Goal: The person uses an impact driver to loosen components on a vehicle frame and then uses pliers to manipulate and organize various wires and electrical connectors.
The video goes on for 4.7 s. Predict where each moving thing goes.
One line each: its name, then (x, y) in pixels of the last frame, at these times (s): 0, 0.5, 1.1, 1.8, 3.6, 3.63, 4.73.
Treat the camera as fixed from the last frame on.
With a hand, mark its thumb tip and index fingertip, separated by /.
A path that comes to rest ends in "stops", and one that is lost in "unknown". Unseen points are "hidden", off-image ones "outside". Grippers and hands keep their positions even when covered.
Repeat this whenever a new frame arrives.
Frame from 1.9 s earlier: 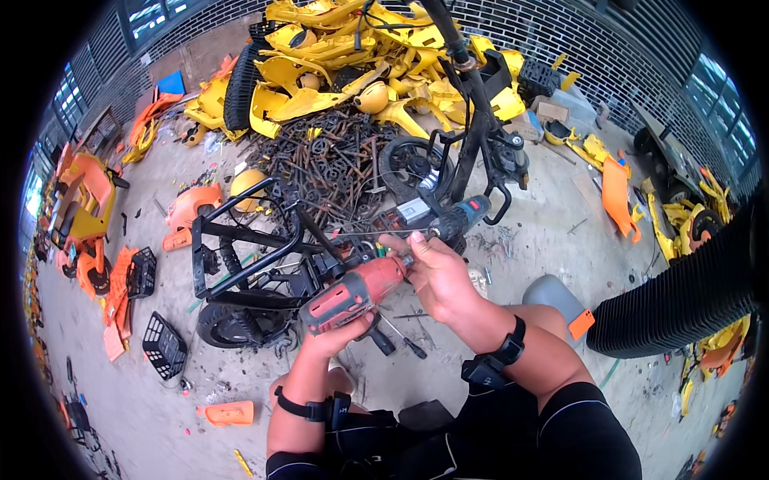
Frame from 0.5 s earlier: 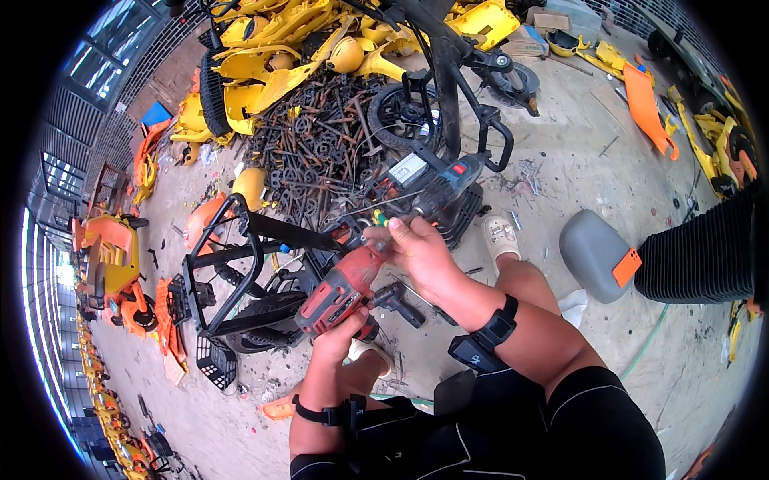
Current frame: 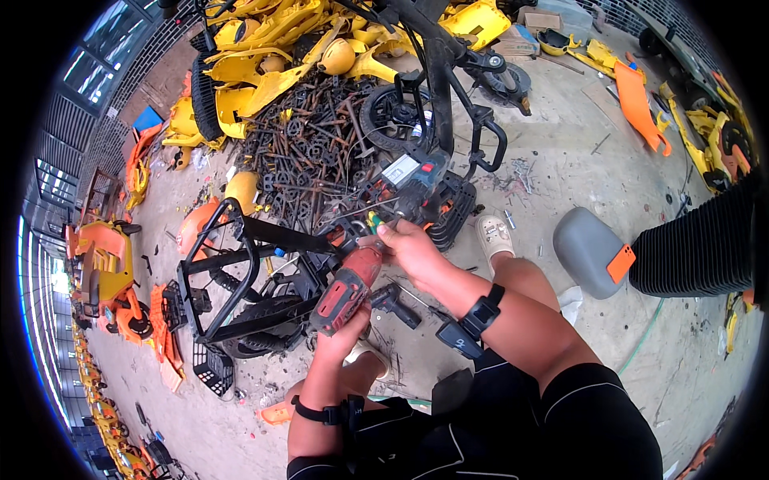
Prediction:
red impact driver: (346, 289) (353, 280) (369, 278) (381, 276) (385, 274) (385, 273) (401, 254)
blue and black cordless drill: (422, 184) (408, 175) (413, 172) (421, 169) (424, 166) (425, 165) (433, 155)
left hand: (366, 307)/(364, 296) (373, 295)/(367, 284) (382, 291)/(373, 275) (400, 293)/(384, 268) (403, 292)/(392, 274) (402, 290)/(391, 272) (417, 272)/(404, 252)
right hand: (379, 225)/(374, 233) (374, 219)/(370, 225) (386, 210)/(381, 217) (400, 215)/(396, 210) (403, 212)/(404, 206) (404, 211)/(404, 204) (414, 196)/(414, 192)

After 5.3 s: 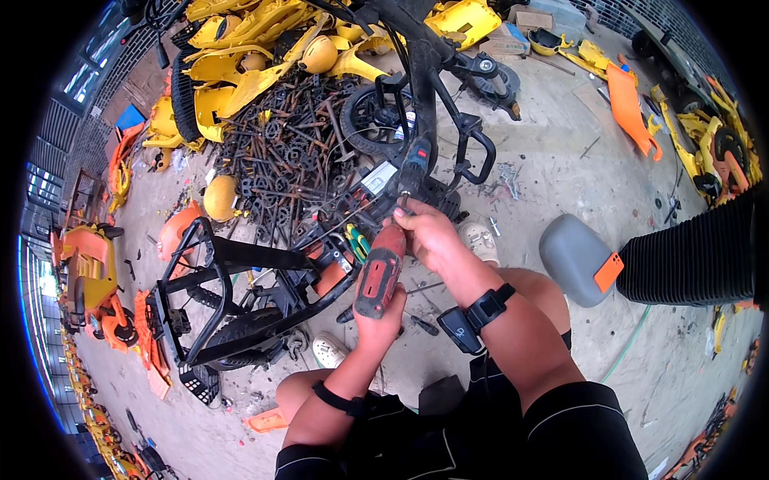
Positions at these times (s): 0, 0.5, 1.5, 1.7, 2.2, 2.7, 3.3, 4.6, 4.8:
red impact driver: (382, 271) (381, 268) (382, 270) (381, 274) (383, 268) (363, 275) (336, 293) (325, 277) (319, 272)
blue and black cordless drill: (416, 166) (416, 167) (416, 166) (422, 172) (423, 170) (416, 179) (416, 199) (411, 219) (410, 221)
left hand: (399, 290)/(385, 271) (398, 289)/(379, 261) (398, 289)/(380, 264) (400, 292)/(388, 275) (403, 286)/(394, 274) (387, 292)/(378, 276) (358, 314)/(351, 290) (341, 303)/(336, 281) (331, 299)/(330, 278)
right hand: (396, 211)/(396, 203) (397, 207)/(394, 201) (397, 213)/(389, 221) (400, 215)/(393, 224) (404, 211)/(393, 219) (391, 213)/(379, 221) (388, 210)/(381, 217) (379, 235)/(367, 249) (375, 240)/(365, 254)

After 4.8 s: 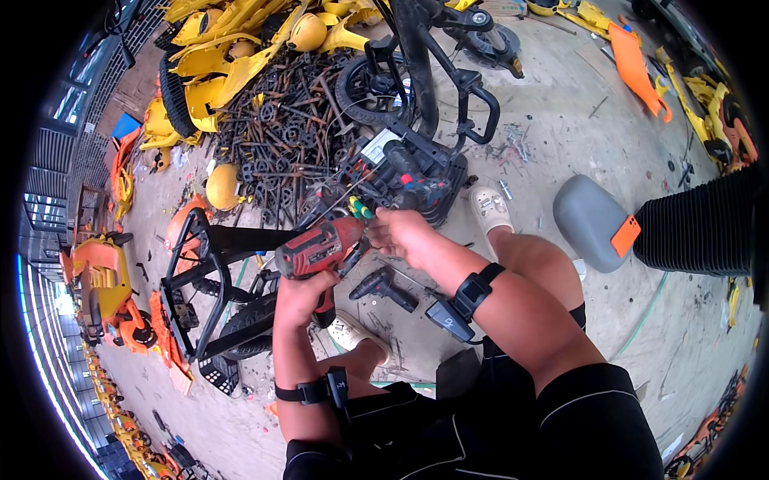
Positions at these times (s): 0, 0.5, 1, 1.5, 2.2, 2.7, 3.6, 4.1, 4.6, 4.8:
red impact driver: (322, 250) (333, 255) (334, 249) (345, 246) (386, 227) (390, 228) (399, 230) (391, 230) (375, 236) (369, 232)
left hand: (335, 277)/(333, 255) (338, 278)/(327, 236) (348, 275)/(346, 255) (355, 268)/(352, 243) (388, 250)/(377, 216) (391, 253)/(379, 220) (400, 251)/(387, 220) (394, 256)/(382, 221) (383, 260)/(380, 230) (382, 257)/(379, 229)
right hand: (379, 211)/(369, 226) (384, 207)/(374, 222) (384, 213)/(376, 229) (392, 234)/(377, 218) (419, 219)/(403, 195) (424, 216)/(407, 198) (426, 215)/(412, 196) (425, 211)/(416, 200) (436, 219)/(444, 203) (436, 264)/(450, 251)

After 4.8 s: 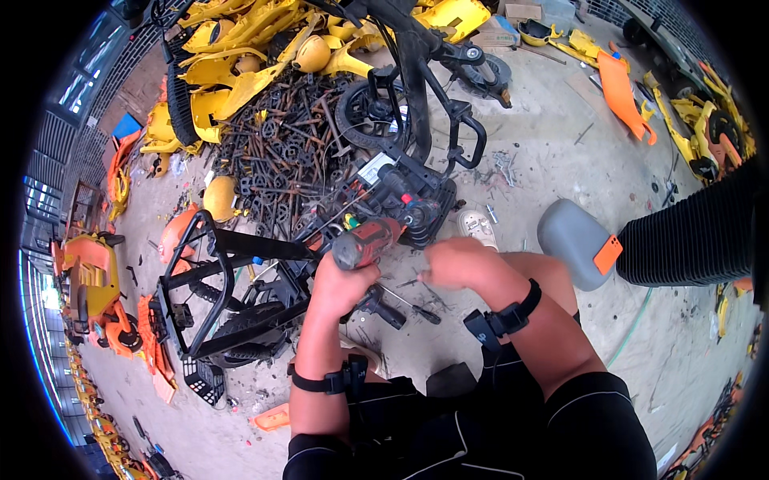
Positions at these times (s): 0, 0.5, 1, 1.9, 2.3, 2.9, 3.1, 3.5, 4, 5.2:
red impact driver: (365, 244) (357, 239) (344, 238) (380, 289) (395, 306) (389, 306) (389, 310) (346, 313) (314, 313) (290, 336)
blue and black cordless drill: (411, 205) (411, 204) (416, 203) (435, 295) (419, 291) (416, 344) stops
left hand: (376, 266)/(374, 241) (370, 265)/(369, 243) (363, 263)/(362, 245) (389, 313)/(385, 284) (398, 335)/(384, 303) (402, 328)/(401, 313) (402, 332)/(398, 314) (356, 341)/(361, 315) (326, 347)/(329, 311) (305, 355)/(301, 334)
right hand: (425, 277)/(438, 266) (406, 310)/(420, 297) (402, 304)/(413, 290) (435, 317)/(449, 305) (448, 271)/(458, 261) (452, 264)/(457, 249) (448, 266)/(456, 254) (448, 264)/(444, 250) (410, 268)/(410, 264) (419, 326)/(429, 310)

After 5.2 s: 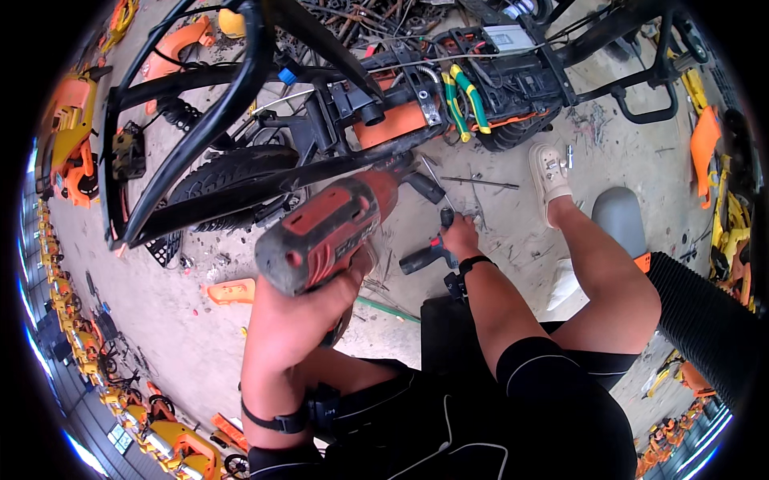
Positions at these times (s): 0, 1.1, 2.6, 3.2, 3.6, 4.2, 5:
red impact driver: (330, 228) (397, 205) (422, 251) (417, 221) (418, 209) (452, 202) (537, 26)
blue and black cordless drill: (429, 253) (445, 218) (588, 214) (549, 223) (524, 223) (574, 201) (529, 229)
left hand: (354, 274)/(351, 230) (410, 260)/(423, 207) (416, 310)/(437, 241) (396, 283)/(434, 211) (400, 267)/(430, 189) (438, 258)/(466, 170) (552, 237)/(525, 177)
right hand: (440, 231)/(456, 217) (471, 220)/(469, 205) (548, 236)/(556, 215) (527, 242)/(529, 222) (534, 228)/(533, 210) (547, 200)/(550, 188) (517, 169)/(519, 145)

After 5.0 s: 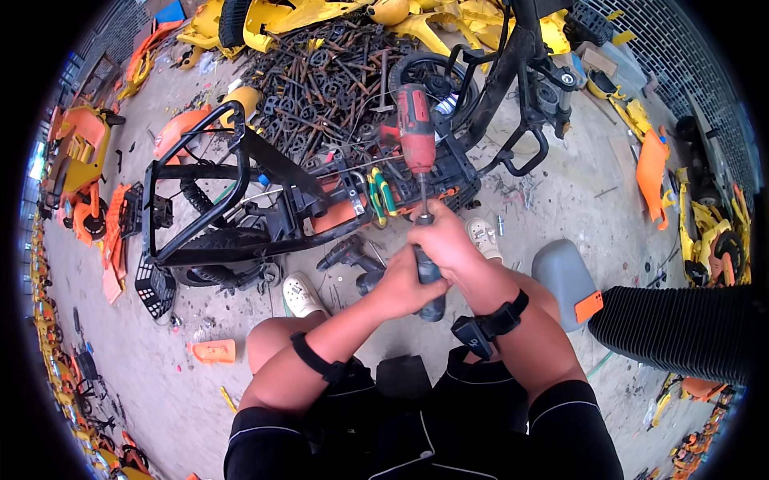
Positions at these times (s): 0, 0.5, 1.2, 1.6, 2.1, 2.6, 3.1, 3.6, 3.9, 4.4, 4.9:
red impact driver: (416, 130) (450, 150) (447, 125) (455, 152) (419, 151) (447, 196) (450, 207) (440, 185) (425, 161) (419, 167) (437, 190)
blue and black cordless drill: (429, 278) (397, 272) (409, 264) (375, 280) (364, 285) (340, 310) (341, 320) (355, 315) (377, 319) (383, 312) (347, 308)
left hand: (443, 280)/(422, 241) (420, 270)/(413, 246) (432, 267)/(421, 229) (411, 263)/(406, 244) (391, 267)/(391, 262) (366, 316)/(363, 302) (369, 325)/(367, 311) (383, 311)/(377, 301) (404, 301)/(404, 290) (411, 285)/(405, 272) (375, 309)/(374, 297)
right hand: (410, 235)/(413, 218) (419, 213)/(412, 210) (412, 194)/(396, 208) (395, 210)/(382, 220) (411, 192)/(396, 221) (453, 226)/(447, 184) (454, 238)/(448, 200) (458, 203)/(483, 174) (375, 263)/(358, 252) (371, 248)/(365, 253) (447, 221)/(459, 182)

